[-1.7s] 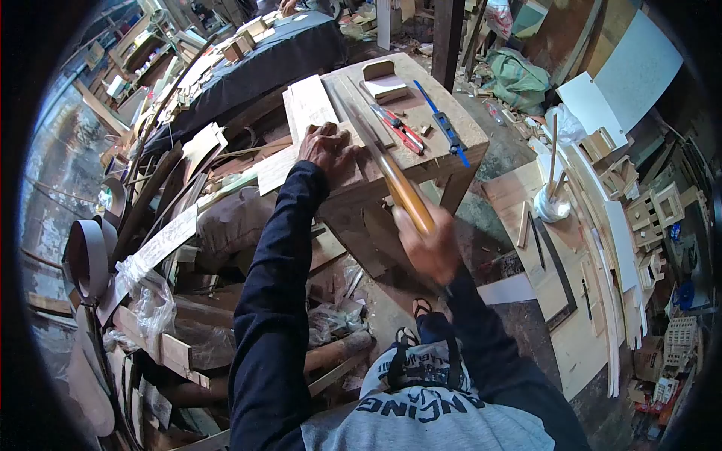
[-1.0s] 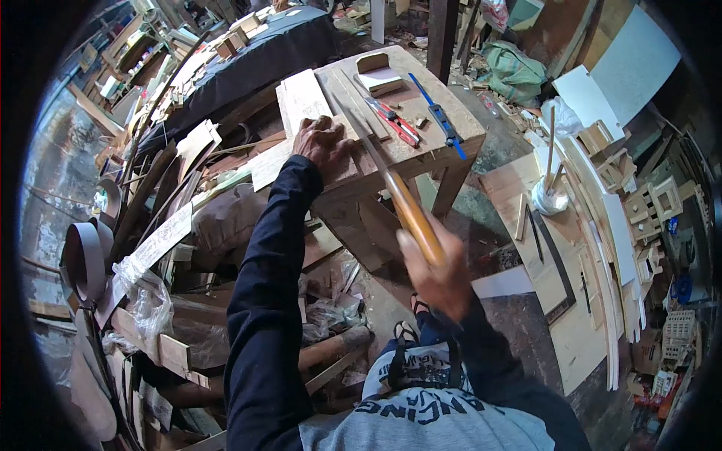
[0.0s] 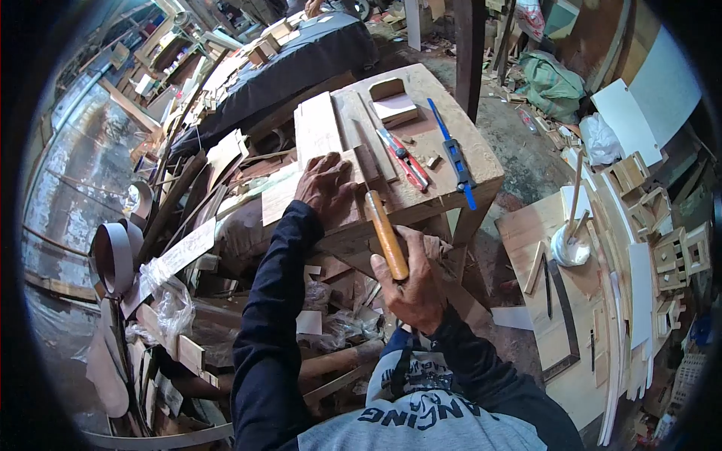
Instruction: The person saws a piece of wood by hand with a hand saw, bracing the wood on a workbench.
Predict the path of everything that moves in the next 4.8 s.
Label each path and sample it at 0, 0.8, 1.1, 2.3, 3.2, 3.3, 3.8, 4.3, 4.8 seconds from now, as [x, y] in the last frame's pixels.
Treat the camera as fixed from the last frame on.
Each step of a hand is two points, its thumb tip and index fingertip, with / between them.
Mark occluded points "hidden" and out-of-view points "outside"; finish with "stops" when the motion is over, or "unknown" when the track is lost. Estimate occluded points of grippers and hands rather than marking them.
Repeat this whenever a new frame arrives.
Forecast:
hand saw with wooden handle: [373, 201] [378, 219] [386, 242] [391, 298] [366, 219] [357, 217] [361, 219] [374, 294] [354, 214]
right hand: [375, 257]/[396, 223] [385, 285]/[405, 256] [396, 308]/[416, 277] [400, 356]/[418, 324] [381, 277]/[389, 252] [368, 266]/[380, 243] [372, 273]/[386, 243] [387, 358]/[408, 326] [359, 265]/[376, 237]

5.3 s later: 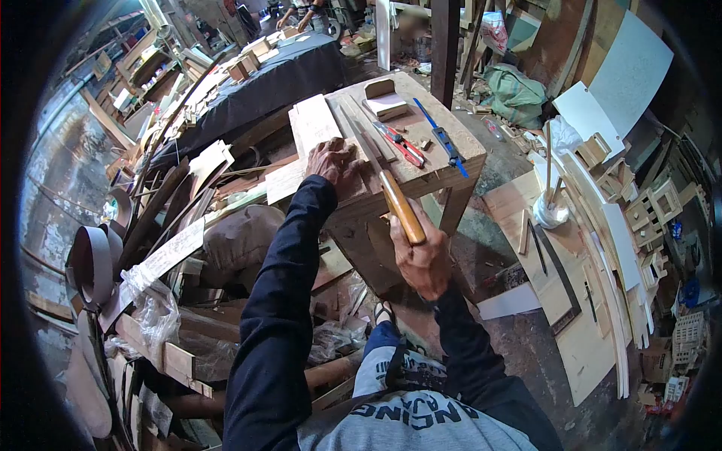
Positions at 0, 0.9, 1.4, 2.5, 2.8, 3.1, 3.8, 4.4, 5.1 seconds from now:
hand saw with wooden handle: [384, 176] [400, 212] [396, 195] [400, 216] [391, 200] [408, 223] [385, 190] [390, 195] [390, 197]
right hand: [393, 223]/[403, 198] [416, 267]/[428, 238] [414, 248]/[424, 222] [414, 265]/[422, 242] [407, 252]/[417, 226] [429, 281]/[437, 255] [400, 243]/[410, 214] [404, 249]/[414, 221] [403, 250]/[413, 223]

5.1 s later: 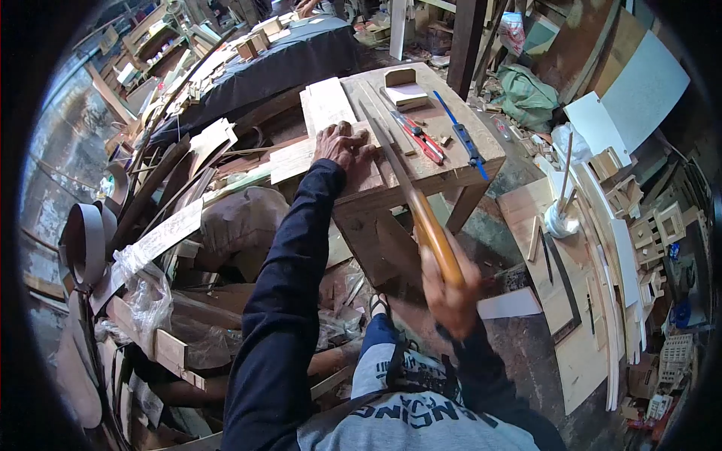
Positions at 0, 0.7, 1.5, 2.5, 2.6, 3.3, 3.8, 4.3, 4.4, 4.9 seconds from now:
hand saw with wooden handle: [414, 195] [394, 158] [430, 222] [423, 204] [408, 179] [390, 142] [389, 141] [388, 142] [408, 181] [413, 186]
right hand: [424, 253]/[436, 225] [403, 202]/[412, 180] [447, 278]/[454, 252] [434, 252]/[444, 222] [420, 233]/[431, 204] [399, 188]/[404, 172] [399, 183]/[407, 165] [400, 193]/[407, 173] [422, 235]/[432, 209] [428, 244]/[434, 221]

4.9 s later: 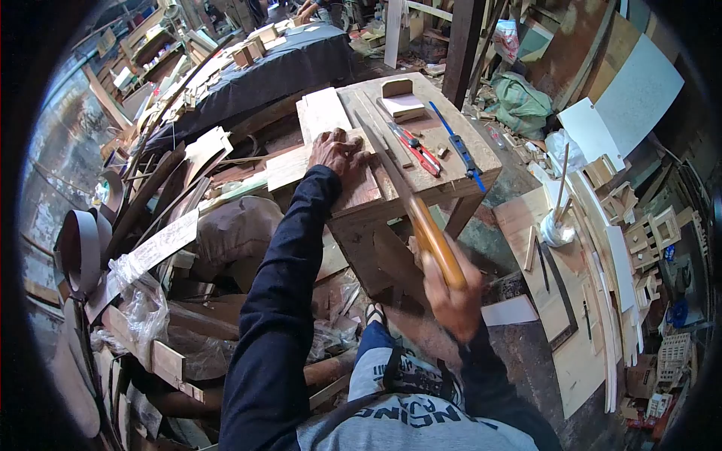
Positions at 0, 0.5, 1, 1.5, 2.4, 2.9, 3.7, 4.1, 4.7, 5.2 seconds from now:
hand saw with wooden handle: [413, 201] [414, 206] [422, 213] [425, 212] [424, 223] [427, 227] [403, 183] [393, 164] [422, 223] [420, 190]
left hand: [365, 155]/[360, 144] [364, 156]/[358, 144] [366, 156]/[360, 145] [366, 155]/[360, 142] [365, 155]/[358, 143] [365, 154]/[359, 142] [361, 154]/[360, 144] [365, 154]/[358, 141] [362, 152]/[357, 141] [363, 148]/[343, 118]
right hand: [428, 258]/[434, 236] [427, 265]/[437, 236] [441, 273]/[447, 249] [440, 267]/[446, 241] [435, 275]/[446, 244] [438, 282]/[451, 250] [415, 236]/[423, 212] [403, 209]/[409, 193] [438, 289]/[447, 261] [428, 251]/[435, 236]

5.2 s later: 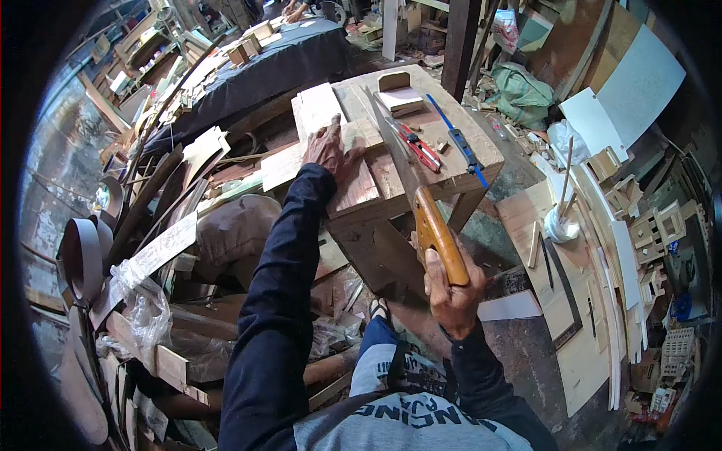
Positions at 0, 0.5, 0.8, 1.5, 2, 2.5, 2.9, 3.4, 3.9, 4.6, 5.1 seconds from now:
hand saw with wooden handle: [419, 189] [415, 199] [416, 199] [420, 214] [421, 220] [420, 221] [415, 223] [396, 184] [394, 177] [415, 224] [406, 211]
left hand: [360, 145]/[338, 115] [360, 143]/[342, 121] [340, 135]/[339, 132] [358, 152]/[344, 131] [363, 155]/[352, 142] [338, 142]/[336, 140] [354, 135]/[350, 130] stops
right hand: [428, 253]/[435, 237] [432, 261]/[438, 238] [433, 260]/[439, 237] [436, 280]/[448, 247] [438, 287]/[449, 253] [435, 288]/[445, 255] [431, 290]/[442, 256] [407, 244]/[420, 213] [404, 236]/[416, 208] [426, 281]/[436, 255] [422, 276]/[431, 252]

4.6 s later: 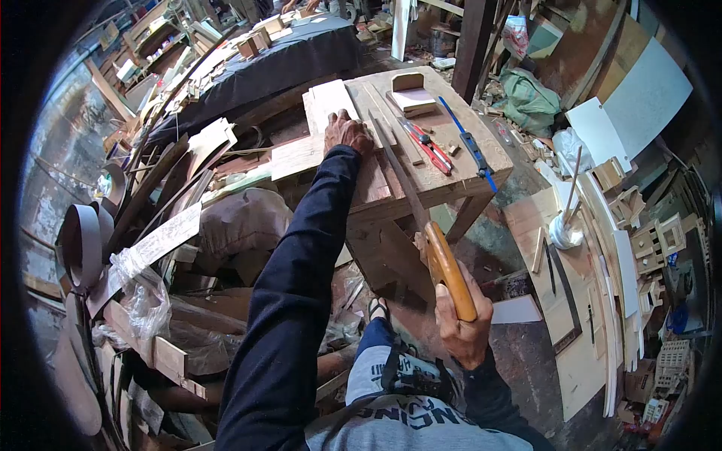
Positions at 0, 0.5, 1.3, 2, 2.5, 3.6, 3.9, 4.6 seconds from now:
hand saw with wooden handle: [429, 224] [420, 210] [406, 180] [391, 145] [394, 143] [407, 177] [400, 163] [438, 258]
thin pale wooden plank: [316, 151] [316, 152] [316, 151] [315, 151] [315, 151] [316, 152] [315, 153] [315, 168]
left hand: [364, 129]/[357, 129] [363, 131]/[357, 130] [364, 133]/[359, 133] [361, 137]/[358, 132] [363, 136]/[358, 129] [364, 135]/[359, 129] [365, 137]/[359, 130] [368, 155]/[361, 144]
right hand: [437, 281]/[447, 255] [434, 275]/[442, 253] [416, 233]/[422, 216] [397, 192]/[404, 180] [400, 188]/[407, 177] [416, 229]/[425, 209] [404, 217]/[416, 196] [450, 326]/[461, 295]

